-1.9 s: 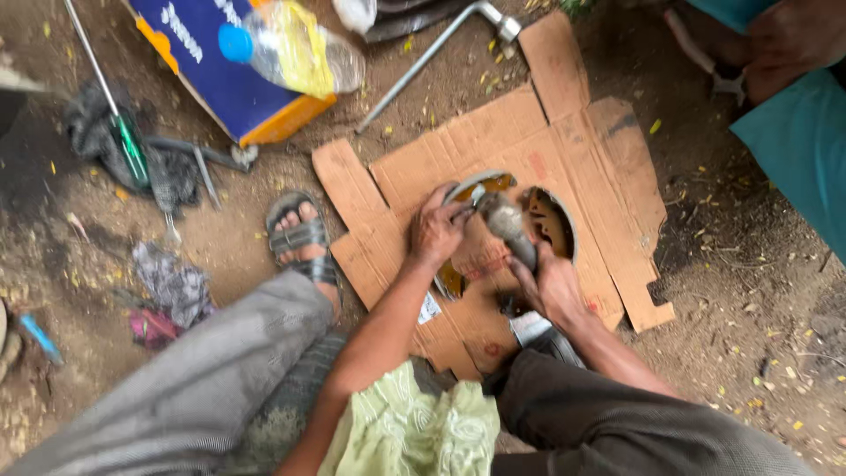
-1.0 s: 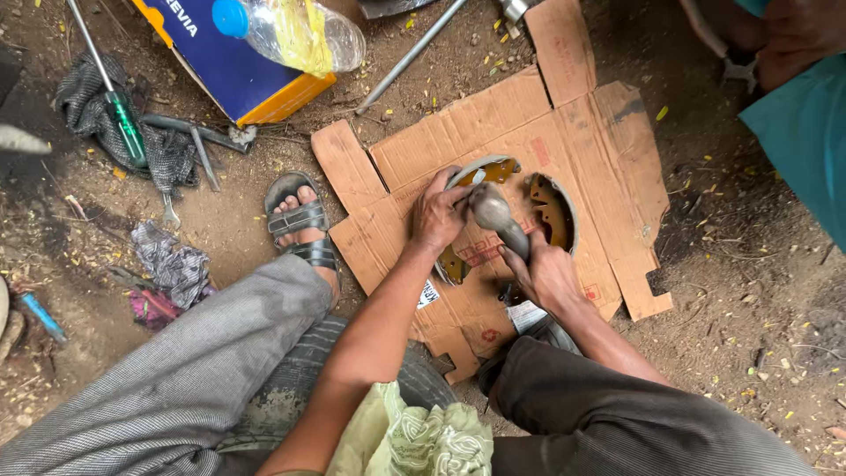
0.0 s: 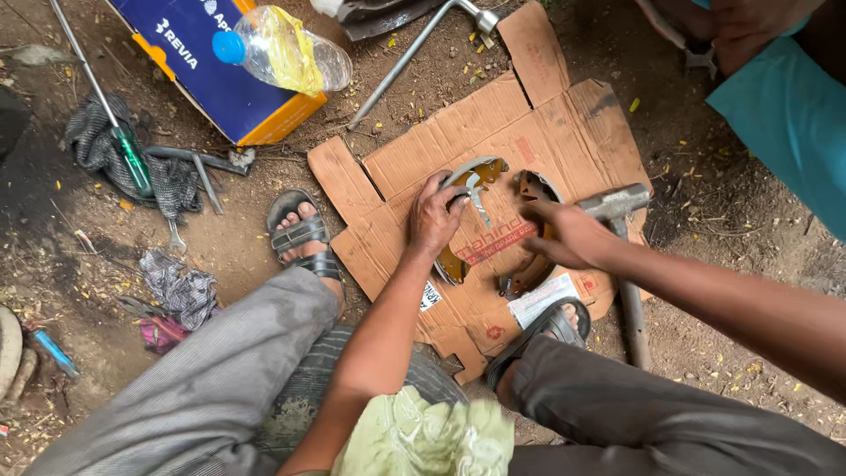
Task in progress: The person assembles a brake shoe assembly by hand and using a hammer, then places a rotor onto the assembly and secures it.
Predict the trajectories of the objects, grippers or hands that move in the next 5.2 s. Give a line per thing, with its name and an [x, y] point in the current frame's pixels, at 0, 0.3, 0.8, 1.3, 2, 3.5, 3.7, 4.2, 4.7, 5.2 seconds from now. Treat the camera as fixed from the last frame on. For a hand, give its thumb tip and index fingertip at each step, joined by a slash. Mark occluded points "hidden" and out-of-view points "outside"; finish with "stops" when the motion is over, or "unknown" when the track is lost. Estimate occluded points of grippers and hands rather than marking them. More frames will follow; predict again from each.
brake shoe with yellow web: [447, 196] [447, 191] [449, 193] [453, 194] [427, 211] [291, 209] stops
small silver adjuster lever: [477, 198] [475, 190] [474, 199] [474, 192] [492, 189] hidden hidden [517, 145] [502, 160] hidden
round brake drum: [7, 354] [7, 354] [7, 354] [7, 354] [7, 354] [26, 366] [19, 366] [130, 337] [138, 334] [161, 331]
long metal brake lever: hidden hidden hidden hidden hidden [56, 323] [49, 322] [160, 297] [165, 294] [197, 294]
left hand: [467, 203]/[464, 191] [464, 203]/[461, 189] [463, 202]/[462, 189] [464, 206]/[463, 193] [479, 204]/[482, 189] [102, 360]/[107, 358] [94, 362]/[101, 366] [213, 362]/[217, 362] [239, 355]/[226, 352] [183, 265]/[169, 273]
right hand: [527, 241]/[531, 207] [483, 186]/[480, 189] [475, 196]/[472, 192] [476, 200]/[477, 196] [493, 198]/[496, 199] [505, 148]/[503, 149] [502, 145]/[501, 146] [508, 144]/[506, 143] [491, 157]/[491, 159] [509, 156]/[512, 160]

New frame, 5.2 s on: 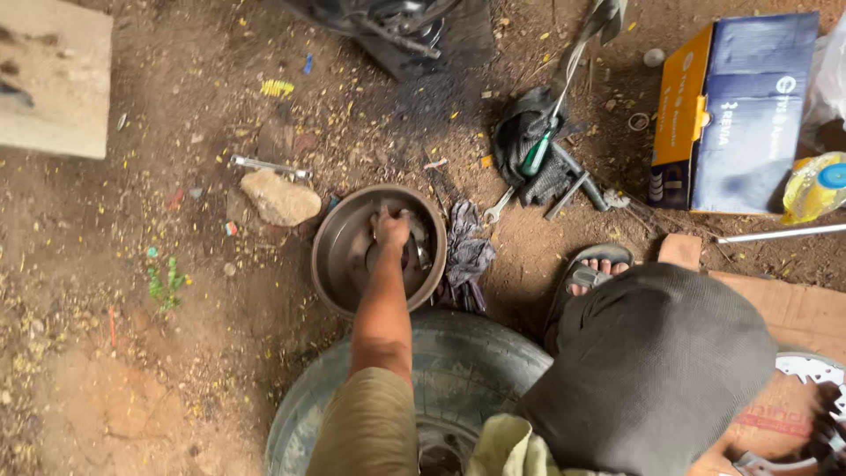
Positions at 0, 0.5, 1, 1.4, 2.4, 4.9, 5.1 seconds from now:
long metal brake lever: [420, 247] [420, 247] [420, 247] [422, 250] [445, 222] [779, 310] [779, 310]
left hand: [404, 210]/[383, 204] [390, 226]/[384, 221] [416, 222]/[400, 229] [417, 223]/[413, 225] [438, 198]/[437, 196] [415, 222]/[411, 206] [423, 208]/[419, 210]
right hand: [799, 390]/[798, 394] [803, 409]/[802, 410] [796, 405]/[796, 401] [797, 405]/[797, 398] [831, 431]/[830, 419] unknown

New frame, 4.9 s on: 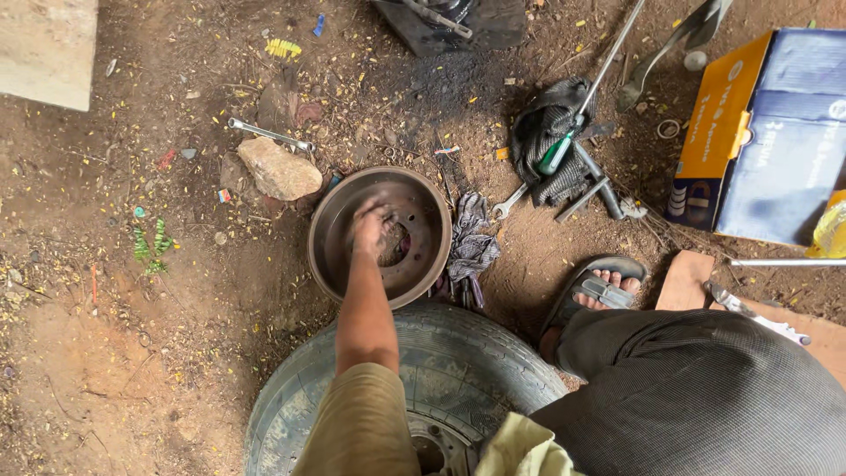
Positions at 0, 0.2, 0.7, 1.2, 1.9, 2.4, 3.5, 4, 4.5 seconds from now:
small silver adjuster lever: hidden hidden hidden hidden hidden outside outside [821, 450] [819, 465]
round brake drum: [381, 238] [381, 238] [381, 238] [381, 238] [381, 238] [381, 238] [381, 238] [381, 238] [378, 209]
small dark spring clip: hidden hidden [397, 233] [408, 217] [414, 212] hidden [841, 344] stops
left hand: [391, 194]/[388, 176] [401, 178]/[397, 181] [391, 187]/[397, 192] [420, 216]/[412, 208] [429, 206]/[424, 199] outside outside [540, 200]/[516, 181] [437, 250]/[413, 226]

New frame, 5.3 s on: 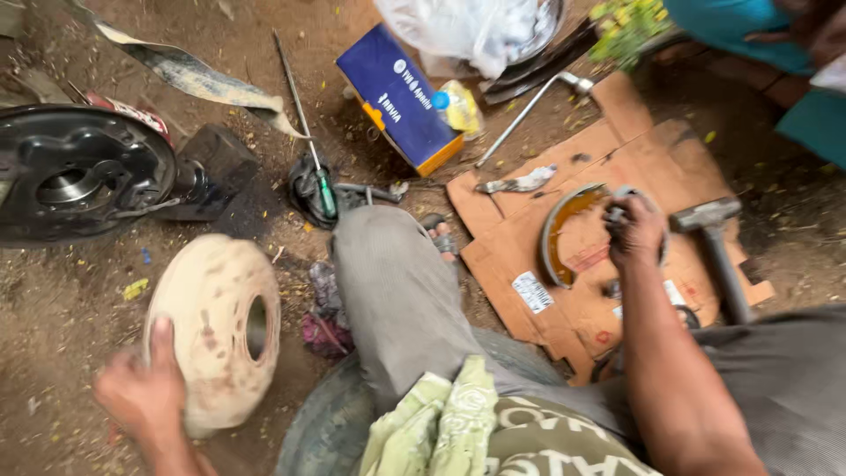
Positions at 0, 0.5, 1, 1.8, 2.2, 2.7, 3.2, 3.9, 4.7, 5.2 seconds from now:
brake shoe with yellow web: [554, 225] [554, 225] [554, 225] [554, 225] [554, 225] [554, 225] [554, 225] [554, 225] [587, 217] [497, 221]
small silver adjuster lever: [617, 209] [663, 190] hidden hidden hidden [558, 219] [563, 210] [635, 230] [645, 236] [599, 203]
round brake drum: [215, 333] [416, 131] [837, 244] [467, 254] [467, 252] [487, 245] [493, 236] [493, 226] stops
left hand: [165, 333]/[150, 357] [389, 60]/[322, 62] [694, 56]/[617, 50] [397, 229]/[416, 233] [400, 236]/[418, 242] [419, 230]/[432, 242] [425, 221]/[426, 237] [544, 180]/[533, 160] [592, 212]/[586, 181] [501, 225]/[499, 185]
right hand: [622, 199]/[622, 199] [670, 184]/[660, 188] [706, 120]/[686, 119] [533, 199]/[533, 207] [528, 214]/[535, 217] [556, 218]/[560, 218] [561, 210]/[565, 210] [649, 222]/[644, 218] [662, 215]/[661, 215] [594, 199]/[593, 200]

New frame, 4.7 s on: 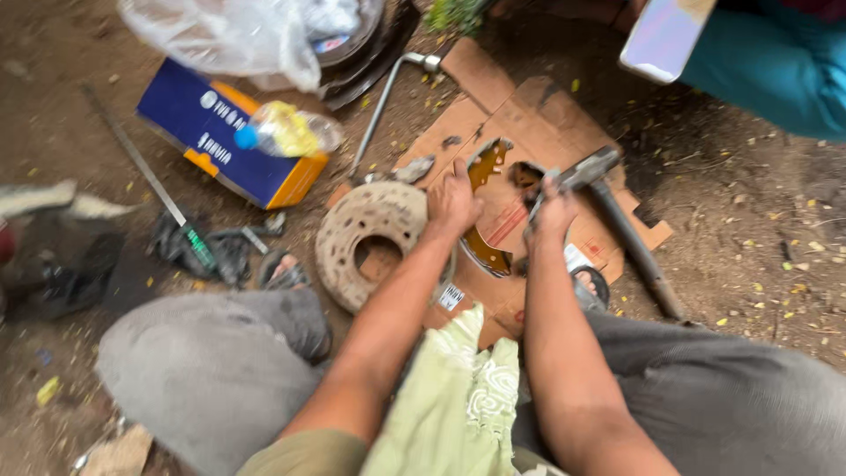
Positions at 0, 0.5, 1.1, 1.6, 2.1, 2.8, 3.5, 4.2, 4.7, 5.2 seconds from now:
brake shoe with yellow web: [469, 205] [365, 250] [357, 248] [359, 247] [363, 239] [361, 234] [359, 237] [350, 239] [356, 240] [357, 237]
small silver adjuster lever: [538, 205] [473, 190] [389, 233] [398, 228] [397, 229] [397, 229] [394, 229] [387, 218] [384, 222] [389, 233]
left hand: [471, 199]/[455, 166] [374, 248]/[357, 206] [374, 240]/[371, 228] [392, 242]/[386, 227] [390, 239]/[385, 231] [398, 237]/[390, 229] [389, 235]/[380, 228] [380, 233]/[376, 227] [380, 238]/[378, 227] [375, 243]/[372, 235]
right hand: [548, 178]/[549, 176] [465, 187]/[467, 187] [392, 233]/[390, 236] [403, 231]/[403, 221] [400, 239]/[401, 232] [401, 233]/[403, 226] [396, 228]/[400, 222] [390, 223]/[396, 215] [390, 224]/[391, 210] [579, 119]/[578, 87]

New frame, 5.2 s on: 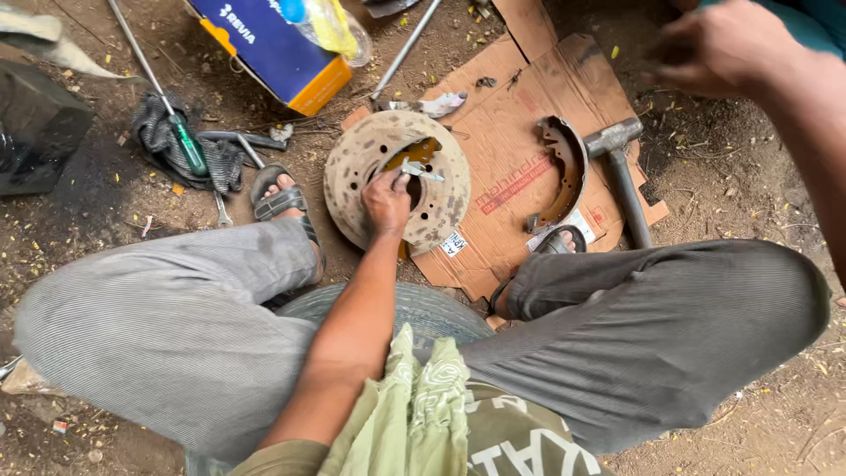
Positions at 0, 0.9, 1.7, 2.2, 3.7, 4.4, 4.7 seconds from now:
sledge hammer: [620, 168] [618, 170] [496, 153] [449, 178] [449, 177] stops
right hand: [651, 81]/[653, 55] [615, 193]/[640, 186] [526, 189]/[535, 156] [460, 202]/[471, 182] [462, 198]/[476, 180] stops

